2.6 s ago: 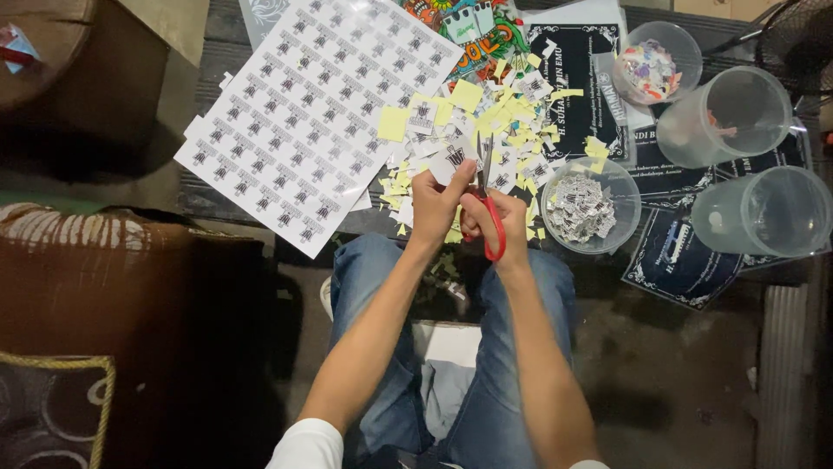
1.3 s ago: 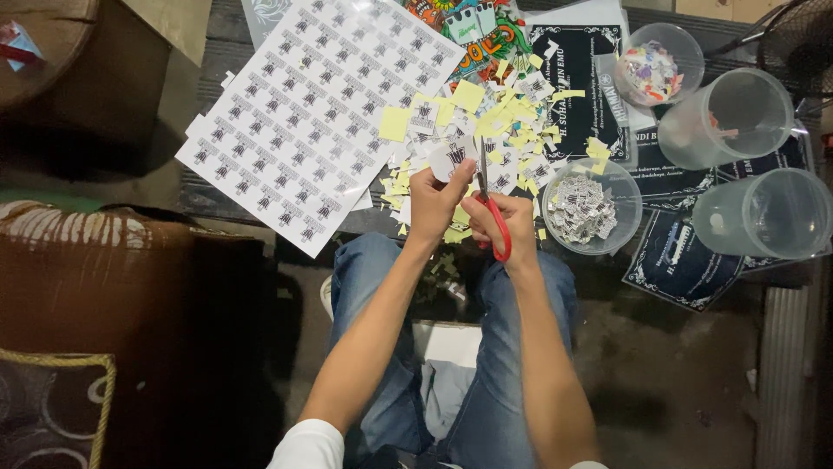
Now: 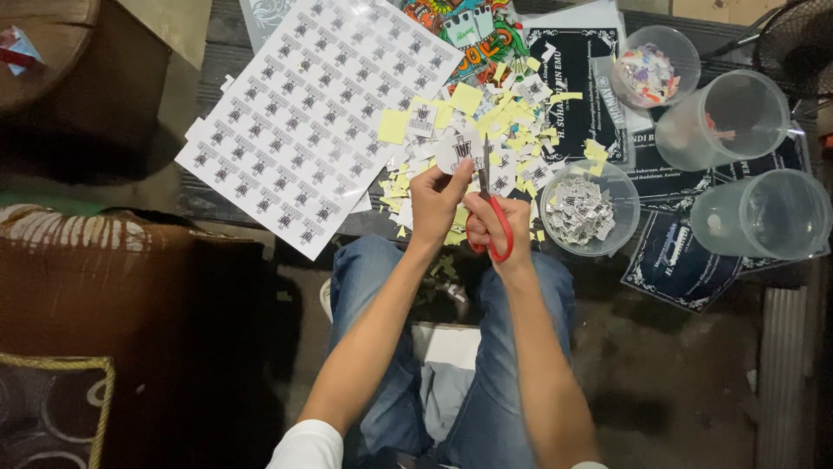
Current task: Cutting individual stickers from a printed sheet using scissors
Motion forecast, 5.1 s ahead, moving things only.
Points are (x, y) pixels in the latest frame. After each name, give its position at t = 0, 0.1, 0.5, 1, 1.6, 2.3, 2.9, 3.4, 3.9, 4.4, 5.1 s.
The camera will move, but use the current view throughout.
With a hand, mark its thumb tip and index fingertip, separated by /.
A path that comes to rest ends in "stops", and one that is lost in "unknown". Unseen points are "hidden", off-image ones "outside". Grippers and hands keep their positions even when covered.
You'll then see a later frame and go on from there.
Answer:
red-handled scissors: (489, 198) (490, 198) (490, 198) (481, 203) (480, 203) (478, 208) (479, 211) (479, 210) (481, 208) (482, 207) (486, 199)
small printed sticker piece: (458, 151) (458, 151) (458, 153) (457, 137) (460, 135) (462, 140) (467, 148) (470, 151) (472, 154) (475, 155) (467, 158)
left hand: (467, 165)/(467, 187) (468, 165)/(466, 186) (469, 167)/(467, 186) (457, 152)/(460, 175) (459, 159)/(464, 172) (452, 156)/(455, 176) (457, 164)/(453, 181) (459, 164)/(456, 183) (461, 167)/(458, 186) (465, 169)/(460, 187) (470, 171)/(462, 183)
right hand: (467, 196)/(476, 222) (467, 197)/(476, 221) (465, 196)/(476, 225) (461, 205)/(475, 225) (461, 204)/(469, 222) (459, 212)/(469, 228) (459, 215)/(471, 233) (460, 214)/(473, 231) (461, 213)/(471, 228) (461, 213)/(469, 225) (466, 200)/(477, 222)

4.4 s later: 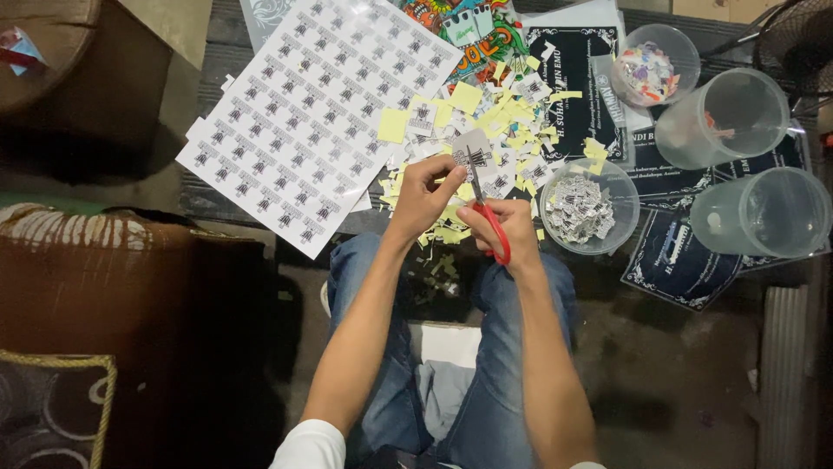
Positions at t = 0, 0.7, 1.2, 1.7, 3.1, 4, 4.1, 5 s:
red-handled scissors: (480, 206) (484, 198) (486, 197) (482, 197) (481, 195) (481, 195) (482, 196) (515, 174)
small printed sticker piece: (472, 154) (465, 156) (465, 156) (462, 157) (462, 163) (463, 162) (464, 163) (470, 184)
left hand: (463, 167)/(458, 186) (468, 170)/(461, 181) (468, 171)/(461, 185) (467, 164)/(461, 188) (465, 158)/(466, 181) (466, 157)/(468, 166) (465, 157)/(467, 167) (477, 185)/(467, 192)
right hand: (459, 211)/(468, 223) (464, 198)/(475, 220) (465, 198)/(479, 223) (462, 201)/(470, 219) (459, 198)/(478, 226) (460, 197)/(474, 223) (460, 197)/(473, 221) (483, 179)/(490, 170)

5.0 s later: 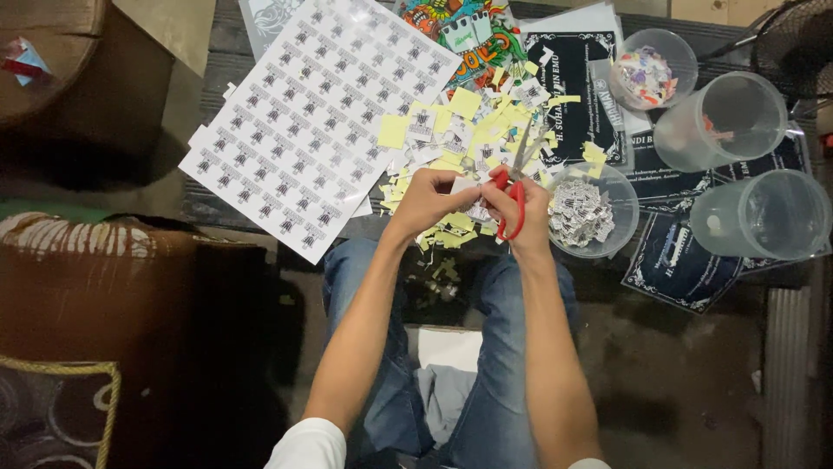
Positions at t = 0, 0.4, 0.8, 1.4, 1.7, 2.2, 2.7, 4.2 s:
red-handled scissors: (513, 180) (527, 171) (518, 174) (480, 195) (482, 192) stops
small printed sticker piece: (469, 190) (483, 162) (472, 156) (460, 147) (465, 151) (464, 154) (463, 153) (465, 171)
left hand: (475, 191)/(466, 198) (481, 170)/(479, 179) (469, 164)/(470, 185) (457, 157)/(464, 176) (465, 163)/(465, 181) (462, 168)/(464, 178) (464, 166)/(466, 179) (472, 176)/(463, 182)
right hand: (481, 185)/(488, 176) (495, 172)/(506, 163) (483, 177)/(494, 168) (452, 206)/(459, 206) (456, 198)/(467, 215) (459, 198)/(467, 211) (460, 197)/(467, 210) (465, 198)/(481, 219)

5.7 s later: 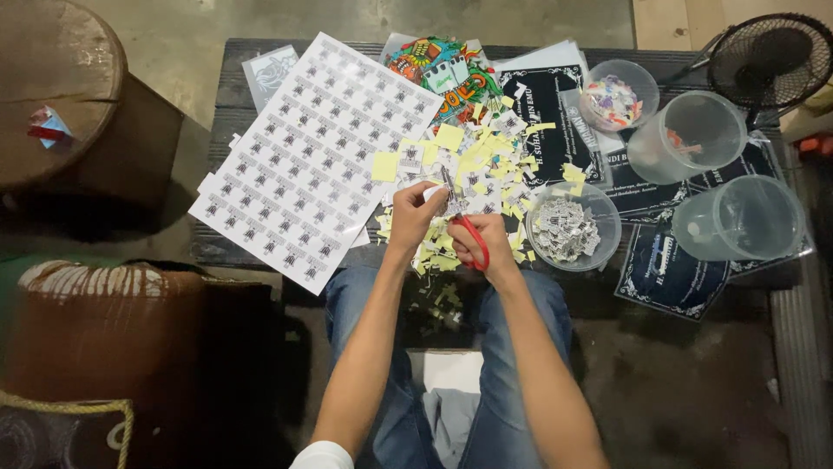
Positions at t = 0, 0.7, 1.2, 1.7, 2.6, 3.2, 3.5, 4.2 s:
red-handled scissors: (462, 219) (497, 201) (492, 206) (467, 214) stops
small printed sticker piece: (440, 198) (455, 202) (453, 188) (443, 186) (441, 185) (431, 187) (442, 176) (439, 176)
left hand: (446, 191)/(449, 197) (469, 201)/(462, 198) (464, 194)/(464, 197) (450, 193)/(449, 204) (449, 189)/(449, 198) (441, 178)/(443, 198) (453, 188)/(454, 199) (451, 187)/(455, 200)
right hand: (446, 225)/(464, 242) (467, 207)/(477, 191) (465, 208)/(471, 197) (445, 224)/(454, 227) (449, 221)/(459, 234) (448, 227)/(460, 242) (451, 221)/(459, 236) (445, 220)/(459, 238)

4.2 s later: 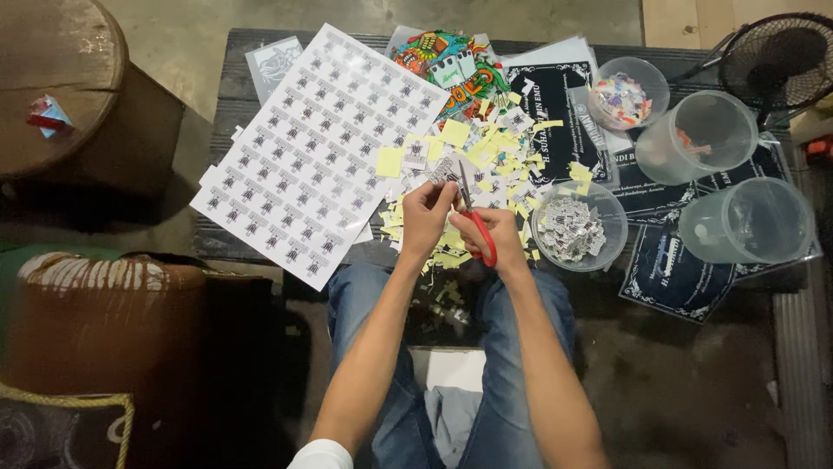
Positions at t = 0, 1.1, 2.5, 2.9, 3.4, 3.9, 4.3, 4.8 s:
red-handled scissors: (471, 212) (467, 218) (469, 214) (467, 214) (469, 213) (508, 194) (477, 212) (471, 214)
small printed sticker piece: (446, 172) (445, 171) (448, 178) (446, 178) (446, 176) (468, 196) (437, 173) (447, 177)
left hand: (458, 184)/(461, 196) (446, 181)/(455, 194) (453, 184)/(455, 205) (454, 182)/(453, 204) (454, 181)/(453, 199) (474, 203)/(468, 210) (436, 175)/(447, 191) (460, 187)/(462, 201)
right hand: (451, 217)/(464, 235) (449, 223)/(463, 240) (452, 222)/(463, 235) (451, 219)/(460, 234) (450, 215)/(462, 238) (480, 208)/(488, 191) (449, 217)/(458, 210) (449, 222)/(459, 232)

